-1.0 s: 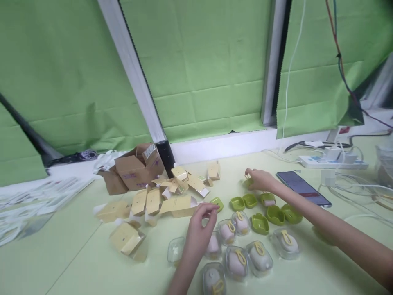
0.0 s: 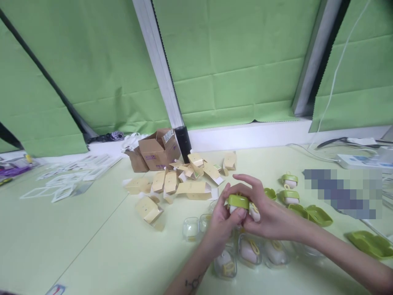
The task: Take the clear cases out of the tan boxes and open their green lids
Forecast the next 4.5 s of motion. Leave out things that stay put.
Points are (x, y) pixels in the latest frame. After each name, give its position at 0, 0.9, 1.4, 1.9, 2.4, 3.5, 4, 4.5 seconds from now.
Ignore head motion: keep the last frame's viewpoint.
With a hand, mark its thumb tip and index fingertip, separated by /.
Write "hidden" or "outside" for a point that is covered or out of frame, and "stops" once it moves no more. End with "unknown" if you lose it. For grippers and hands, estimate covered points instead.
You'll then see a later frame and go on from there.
green lid: (238, 202) (222, 198) (215, 209) (213, 216) (213, 215) (250, 182) stops
green lid: (289, 194) (289, 194) (289, 194) (289, 194) (289, 194) (285, 189) (243, 224) (242, 242)
white makeup sponge: (237, 212) (209, 221) hidden hidden hidden hidden (212, 218) (212, 218)
pink makeup sponge: (292, 201) (292, 201) (292, 201) (292, 201) (292, 201) hidden (236, 232) (237, 255)
yellow loop strap: hidden (231, 193) (217, 199) (217, 208) (218, 209) hidden (212, 217) (212, 217)
left hand: (242, 209)/(231, 184) (213, 228)/(213, 209) (213, 209)/(216, 203) (211, 213)/(213, 205) (213, 215)/(213, 213) (229, 224)/(231, 215) unknown
right hand: (246, 218)/(232, 179) (221, 213)/(213, 189) (220, 205)/(213, 195) (218, 216)/(215, 211) (217, 232)/(205, 203) (286, 200)/(280, 189) (255, 247)/(231, 217) (259, 279)/(231, 226)

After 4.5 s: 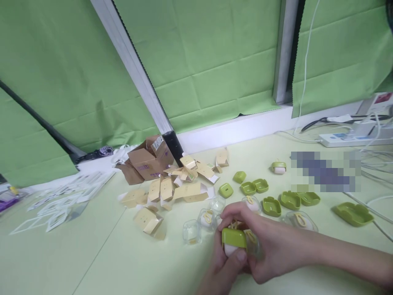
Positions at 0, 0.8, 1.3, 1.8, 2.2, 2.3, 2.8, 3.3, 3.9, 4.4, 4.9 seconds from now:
green lid: (234, 238) (236, 251) (217, 197) (207, 215) (211, 221) (213, 224) (221, 230) (286, 181) stops
green lid: (279, 166) (279, 166) (279, 166) (279, 166) (279, 166) (279, 166) (279, 166) (279, 166) (260, 163) (241, 215) (241, 231)
pink makeup sponge: (233, 250) (236, 269) (186, 229) hidden hidden hidden hidden (189, 227) stops
pink makeup sponge: (279, 170) (279, 170) (279, 170) (279, 170) (279, 170) (279, 170) (279, 170) (279, 170) (260, 168) (236, 222) (239, 244)
yellow loop strap: (234, 225) (237, 235) (230, 227) (223, 219) (217, 212) (219, 213) (208, 219) (195, 213) (183, 207) hidden hidden
left hand: (241, 251)/(235, 219) (241, 265)/(240, 235) (191, 233)/(187, 227) (210, 216)/(212, 212) (214, 219)/(217, 217) (218, 222)/(220, 219) (218, 232)/(213, 229) (188, 220)/(190, 214) (211, 206)/(214, 202) (237, 216)/(231, 203) (254, 237)/(223, 197)
right hand: (255, 269)/(223, 224) (262, 284)/(222, 243) (218, 213)/(209, 190) (216, 231)/(201, 205) (217, 219)/(219, 219) (218, 222)/(225, 226) (231, 242)/(213, 217) (289, 185)/(290, 182) (255, 170)/(257, 162) (251, 237)/(227, 211) (258, 254)/(224, 223)

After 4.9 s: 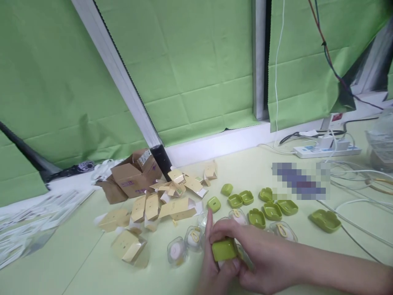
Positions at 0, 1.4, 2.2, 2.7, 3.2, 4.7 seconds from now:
green lid: (224, 249) (225, 226) (221, 237) (222, 250) (251, 167) (252, 180)
white makeup sponge: (194, 238) (194, 238) (194, 238) (194, 238) hidden (196, 227)
pink makeup sponge: (176, 250) (176, 250) (176, 250) (176, 250) hidden (181, 239)
pink makeup sponge: (224, 264) (203, 211) stops
clear plastic case: (177, 252) (177, 252) (177, 252) (177, 252) (177, 252) (181, 241)
clear plastic case: (194, 239) (194, 239) (194, 239) (194, 239) hidden (195, 228)
clear case with pink sponge: (211, 245) (211, 245) (211, 245) (211, 245) (211, 245) (210, 233)
clear case with white sponge: (211, 281) (211, 281) (211, 281) (211, 281) (211, 281) (214, 257)
yellow loop strap: hidden hidden (230, 226) (218, 219) (211, 213) (205, 206)
left hand: (238, 255)/(211, 213) (227, 224)/(227, 221) (222, 228)/(223, 224) (231, 251)/(227, 244) (210, 219)/(210, 221) (226, 272)/(196, 224)
right hand: (242, 273)/(209, 241) (235, 227)/(233, 228) (231, 250)/(224, 228) (236, 248)/(225, 251) (247, 177)/(241, 159) (251, 272)/(247, 217)

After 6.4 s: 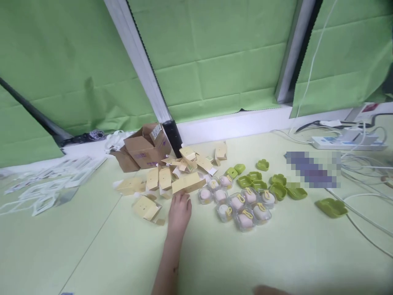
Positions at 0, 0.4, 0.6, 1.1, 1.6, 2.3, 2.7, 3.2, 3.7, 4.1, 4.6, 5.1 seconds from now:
green lid: (332, 207) (332, 207) (332, 207) (332, 207) (300, 188) (237, 188) (244, 189) (247, 193) (250, 201) (242, 201) (254, 203) (188, 208)
yellow loop strap: (180, 197) (201, 196) (239, 195) (347, 194) (309, 197) (261, 179) (250, 186) (253, 190) (252, 197) (244, 200) (240, 195) (186, 210)
left hand: (187, 200)/(191, 198) (200, 199)/(205, 196) (234, 199)/(236, 196) (222, 189)/(224, 186) (232, 188)/(235, 188) (233, 185)/(239, 188) (242, 191)/(245, 189) (245, 196)/(248, 193) (249, 201)/(246, 206) (246, 204)/(240, 203) (249, 201)/(244, 195) (181, 208)/(187, 203)

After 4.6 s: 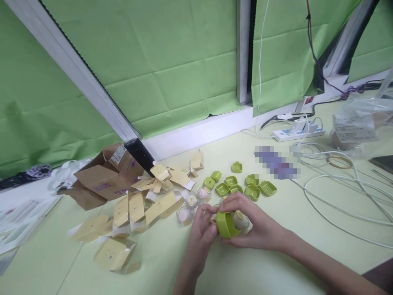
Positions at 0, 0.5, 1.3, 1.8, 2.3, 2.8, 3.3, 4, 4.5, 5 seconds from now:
green lid: (227, 225) (161, 247) (181, 256) (233, 229) (239, 214) (243, 218) (245, 224) (244, 224) (246, 230) (235, 219)
pink makeup sponge: (184, 215) (184, 215) (289, 194) (294, 212) (276, 206) (253, 208) (252, 225) (256, 236) (253, 229) (245, 231)
clear plastic case: (184, 216) (184, 216) (286, 194) (278, 216) (267, 215) stops
yellow loop strap: (214, 219) (159, 251) (180, 259) (230, 231) hidden hidden hidden hidden hidden hidden
left hand: (222, 225)/(218, 216) (151, 252)/(161, 239) (173, 259)/(182, 241) (223, 227)/(224, 216) (237, 211)/(234, 202) (234, 213)/(238, 201) (239, 217)/(242, 209) (249, 232)/(243, 220) (247, 229)/(244, 214) (256, 238)/(245, 219)
right hand: (226, 240)/(220, 216) (220, 232)/(213, 232) (284, 187)/(268, 189) (278, 212)/(283, 209) (273, 211)/(267, 201) (259, 220)/(249, 199) (257, 227)/(241, 217) (257, 240)/(240, 230) (255, 235)/(239, 226) (260, 234)/(249, 224)

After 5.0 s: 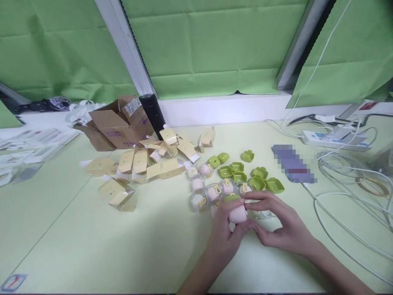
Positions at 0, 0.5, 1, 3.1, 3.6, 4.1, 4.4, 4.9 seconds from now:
green lid: (232, 200) (241, 207) (251, 218) (277, 216) (276, 217) (284, 182) (257, 172) (247, 174)
pink makeup sponge: (238, 214) (245, 222) (248, 221) hidden hidden (271, 184) hidden hidden
clear plastic case: (264, 213) hidden hidden (268, 219) (267, 221) (272, 185) hidden hidden
tan product box: (116, 193) (116, 193) (116, 193) (120, 199) (176, 199) (234, 203) (234, 202) (231, 201)
yellow loop strap: hidden hidden hidden hidden hidden (293, 178) (276, 175) (250, 170)
left hand: (247, 224)/(243, 203) (258, 231)/(254, 216) (260, 235)/(238, 191) (132, 199)/(99, 190) (173, 216)/(162, 182) (232, 213)/(221, 174) (232, 210)/(229, 182) (228, 211)/(229, 188)
right hand: (253, 222)/(247, 209) (258, 225)/(250, 222) (252, 230)/(244, 204) (271, 218)/(269, 203) (266, 221)/(262, 203) (271, 186)/(274, 169) (246, 166)/(239, 168) (245, 171)/(241, 175)

